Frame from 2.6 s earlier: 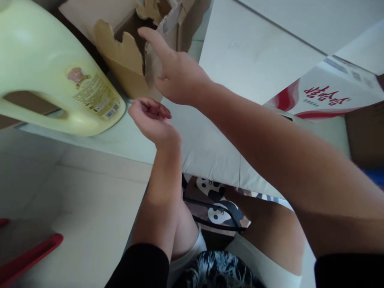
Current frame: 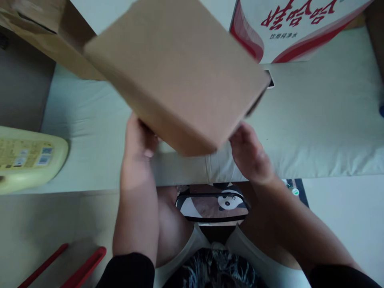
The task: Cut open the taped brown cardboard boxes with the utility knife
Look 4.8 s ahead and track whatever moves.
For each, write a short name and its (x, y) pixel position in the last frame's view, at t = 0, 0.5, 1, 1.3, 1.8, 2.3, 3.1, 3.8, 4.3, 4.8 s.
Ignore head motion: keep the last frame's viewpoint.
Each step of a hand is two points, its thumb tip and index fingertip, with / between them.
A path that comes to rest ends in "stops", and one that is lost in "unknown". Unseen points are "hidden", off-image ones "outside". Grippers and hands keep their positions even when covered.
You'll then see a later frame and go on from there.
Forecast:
small taped brown cardboard box: (180, 76) (208, 107) (191, 116) (191, 116) (192, 115) (193, 115) (193, 116) stops
white utility knife: (233, 117) (233, 117) (233, 117) (233, 117) (242, 128) (282, 150) (238, 171) (250, 175) (264, 179) (258, 137)
right hand: (252, 154)/(225, 124) (252, 155)/(233, 135) (224, 165)/(213, 153) (236, 152)/(224, 144) (241, 128)/(240, 113) (282, 143)/(267, 141) (221, 164)/(223, 160) (228, 168)/(228, 166) (249, 178)/(244, 174) (242, 129)/(244, 130)

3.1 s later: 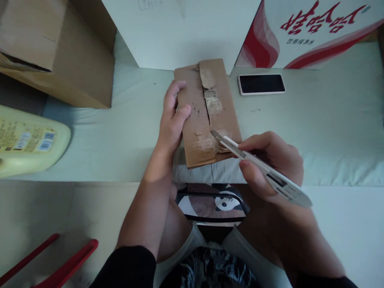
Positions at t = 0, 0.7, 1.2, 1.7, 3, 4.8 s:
small taped brown cardboard box: (208, 113) (208, 113) (209, 114) (211, 114) (206, 114) (207, 136)
white utility knife: (264, 170) (276, 174) (293, 180) (269, 140) hidden hidden
right hand: (238, 162)/(240, 159) (246, 167)/(244, 165) (269, 179)/(261, 174) (254, 130)/(254, 132) (232, 137)/(227, 133) (276, 136)/(253, 121)

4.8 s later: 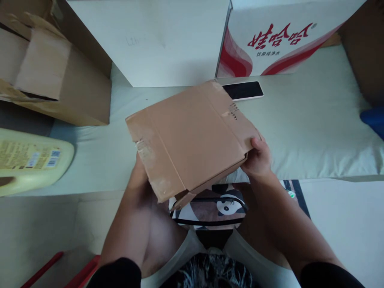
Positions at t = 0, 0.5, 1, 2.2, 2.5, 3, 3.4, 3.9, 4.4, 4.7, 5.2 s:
small taped brown cardboard box: (193, 142) (182, 126) (200, 159) (204, 155) (203, 155) (203, 155) (192, 146) (176, 108) (197, 111) (315, 87) outside
right hand: (250, 137)/(233, 125) (247, 132)/(240, 144) (237, 135)/(235, 134) (240, 135)/(239, 121) (247, 130)/(241, 121) (249, 126)/(241, 122) (256, 124)/(250, 119) (231, 137)/(226, 143) (236, 140)/(237, 145) (309, 160)/(322, 160) outside

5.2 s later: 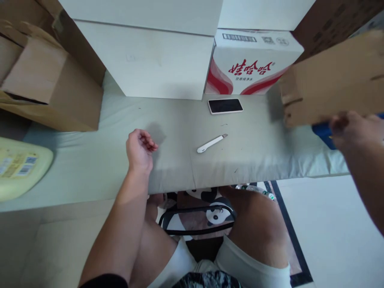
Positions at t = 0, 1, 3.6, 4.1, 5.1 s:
small taped brown cardboard box: (51, 86) (51, 86) (180, 150) (172, 157) (176, 102)
left hand: (136, 131)/(146, 137) (97, 133)/(84, 155) (125, 125)/(122, 124) (130, 130)/(134, 124) unknown
right hand: (340, 116)/(346, 118) (161, 142)/(157, 135) (189, 173)/(224, 134) (193, 168)/(178, 165) (195, 173)/(202, 133)

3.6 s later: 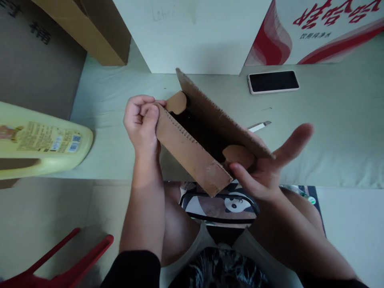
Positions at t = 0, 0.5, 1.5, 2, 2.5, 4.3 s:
small taped brown cardboard box: (207, 136) (198, 143) (210, 75) (226, 110) (196, 129) (204, 125)
white utility knife: (257, 127) (257, 127) (257, 127) (257, 127) (257, 127) (278, 181)
left hand: (155, 103)/(151, 102) (161, 110)/(164, 103) unknown
right hand: (228, 168)/(293, 120) (234, 162)/(216, 158) (240, 171)/(256, 117) (249, 154)/(241, 138) (225, 166)/(213, 153) (264, 181)/(244, 168)

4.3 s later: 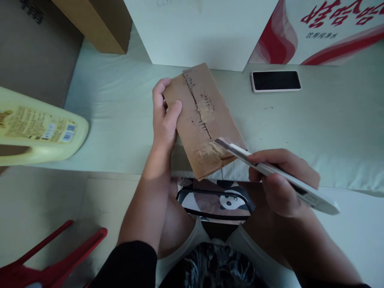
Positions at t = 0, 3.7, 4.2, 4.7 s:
small taped brown cardboard box: (204, 122) (201, 120) (222, 105) (227, 100)
right hand: (265, 177)/(245, 164) (249, 165)/(234, 131) (230, 143)/(242, 130) (241, 147)/(247, 138)

